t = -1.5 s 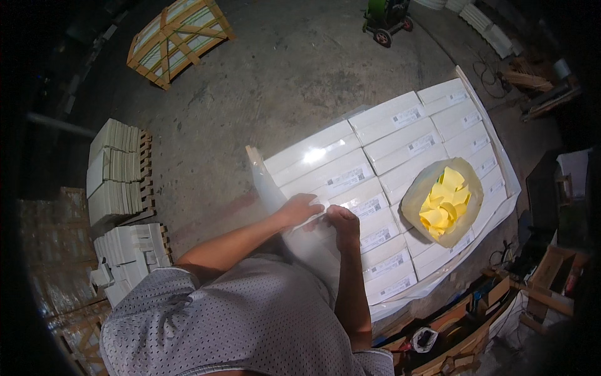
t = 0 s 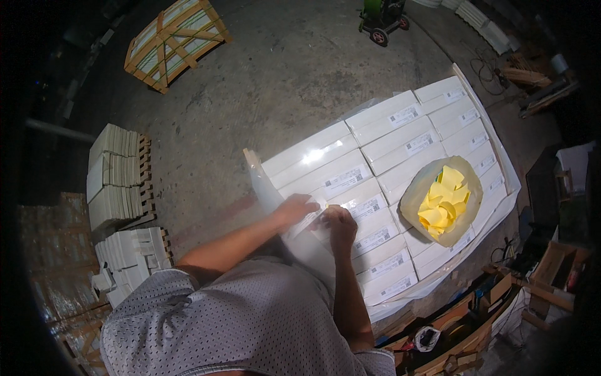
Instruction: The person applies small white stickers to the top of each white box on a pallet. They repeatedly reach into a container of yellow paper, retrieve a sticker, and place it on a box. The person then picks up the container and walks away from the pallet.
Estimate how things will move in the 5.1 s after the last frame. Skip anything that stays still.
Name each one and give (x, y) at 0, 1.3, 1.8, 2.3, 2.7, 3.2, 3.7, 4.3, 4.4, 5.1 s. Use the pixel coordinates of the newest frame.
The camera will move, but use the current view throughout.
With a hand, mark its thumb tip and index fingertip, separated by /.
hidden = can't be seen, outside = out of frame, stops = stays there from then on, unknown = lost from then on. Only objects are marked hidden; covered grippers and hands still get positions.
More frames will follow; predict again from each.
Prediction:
white printed sticker: (311, 217) (356, 225) (369, 238) (389, 256) (386, 262) (394, 239) (356, 204) (332, 181) (331, 177) (329, 149)
yellow sticker backing strip: (311, 219) (342, 240) (376, 217) (451, 201) (429, 193) (444, 198) hidden hidden hidden hidden
left hand: (316, 206)/(319, 213) (338, 211)/(341, 211) (363, 207)/(363, 208) (450, 194)/(450, 189) (423, 224)/(419, 222) (425, 212)/(417, 215) (335, 199)/(335, 209) (317, 191)/(313, 201) (318, 188)/(313, 198) (320, 156)/(317, 165)
right hand: (329, 211)/(327, 212) (346, 216)/(345, 215) (375, 232)/(371, 234) (394, 260)/(391, 259) (377, 258)/(376, 253) (383, 248)/(377, 248) (373, 210)/(370, 210) (360, 186)/(361, 187) (359, 180)/(361, 182) (355, 146)/(358, 151)

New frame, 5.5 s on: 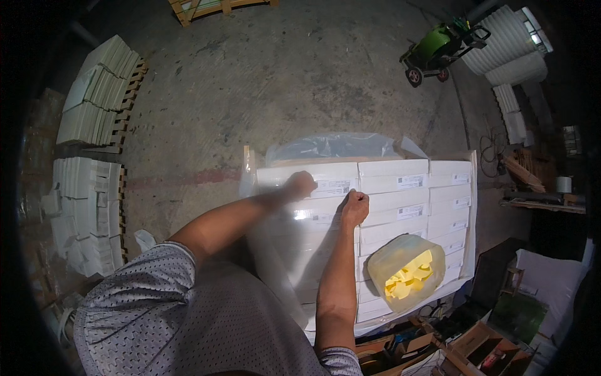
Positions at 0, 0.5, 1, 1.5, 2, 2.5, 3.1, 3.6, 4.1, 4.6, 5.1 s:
left hand: (316, 184)/(308, 190) (314, 194)/(311, 195) (279, 176)/(278, 170) (278, 185)/(278, 166) (279, 184)/(277, 167) (277, 178)/(276, 160) (281, 174)/(280, 159) (298, 223)/(300, 209) (308, 313)/(316, 304) (305, 313)/(314, 303) (301, 314)/(311, 303)
right hand: (354, 190)/(358, 196) (359, 183)/(351, 181) (330, 180)/(324, 176) (369, 193)/(363, 186) (316, 243)/(311, 238) (302, 271)/(300, 263) (269, 324)/(272, 315) outside unknown

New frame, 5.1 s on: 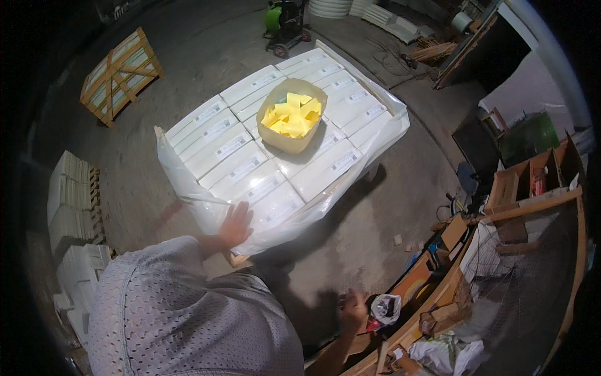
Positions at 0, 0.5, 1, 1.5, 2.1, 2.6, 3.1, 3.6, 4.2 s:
translucent plastic container of yellow paper: (291, 116) (291, 116) (288, 115) (291, 114) (363, 80) (396, 85) (373, 62) (377, 44) (342, 36)
left hand: (251, 231)/(251, 212) (251, 188)/(246, 186) (267, 126)/(264, 136) (273, 138)/(275, 139) (342, 104)/(343, 107) (385, 111)/(379, 114) (371, 90)/(364, 93) (376, 64)/(374, 68) (348, 54)/(346, 58)
right hand: (351, 295)/(349, 291) (371, 318)/(370, 316) (392, 291)/(389, 290) (389, 275)/(388, 276) (441, 216)/(436, 219) (449, 176)/(445, 178) (423, 125)/(421, 129) (404, 93)/(403, 97) (356, 44)/(357, 47)

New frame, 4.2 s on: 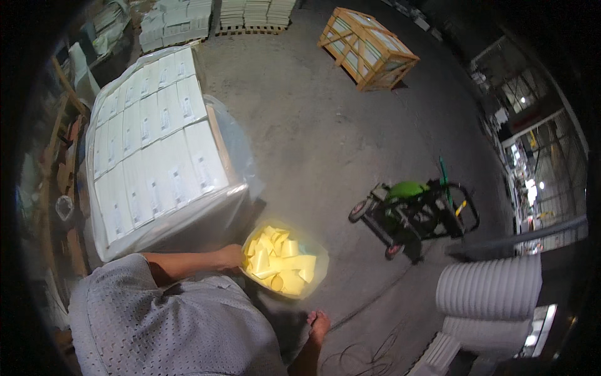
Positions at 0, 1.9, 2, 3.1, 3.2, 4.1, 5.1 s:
translucent plastic container of yellow paper: (284, 260) (336, 65) (335, 64) (324, 25) (323, 21) (321, 7) (338, 2)
left hand: (241, 263)/(241, 261) (322, 68)/(318, 71) (321, 66)/(317, 68) (314, 18)/(311, 19) (313, 15)/(311, 17) (312, 2)/(310, 2) outside
right hand: (316, 312)/(311, 312) (352, 77)/(351, 82) (351, 74)/(350, 79) (334, 38)/(333, 39) (334, 34)/(333, 34) (328, 14)/(328, 16) (344, 10)/(343, 11)

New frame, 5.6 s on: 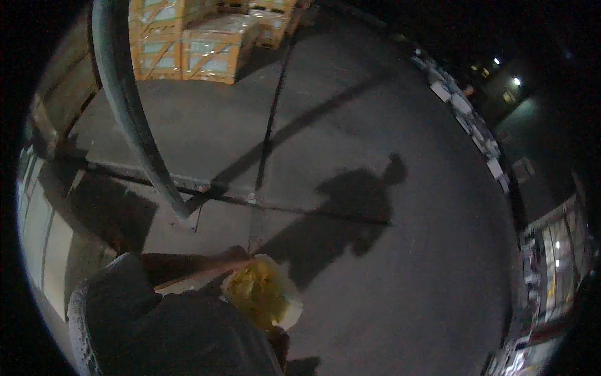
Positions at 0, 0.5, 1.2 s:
translucent plastic container of yellow paper: (262, 294) (323, 231) (367, 151)
left hand: (250, 263)/(241, 269) (307, 207)/(300, 212) (357, 135)/(356, 138)
right hand: (269, 331)/(269, 329) (342, 260)/(343, 259) (383, 169)/(380, 168)

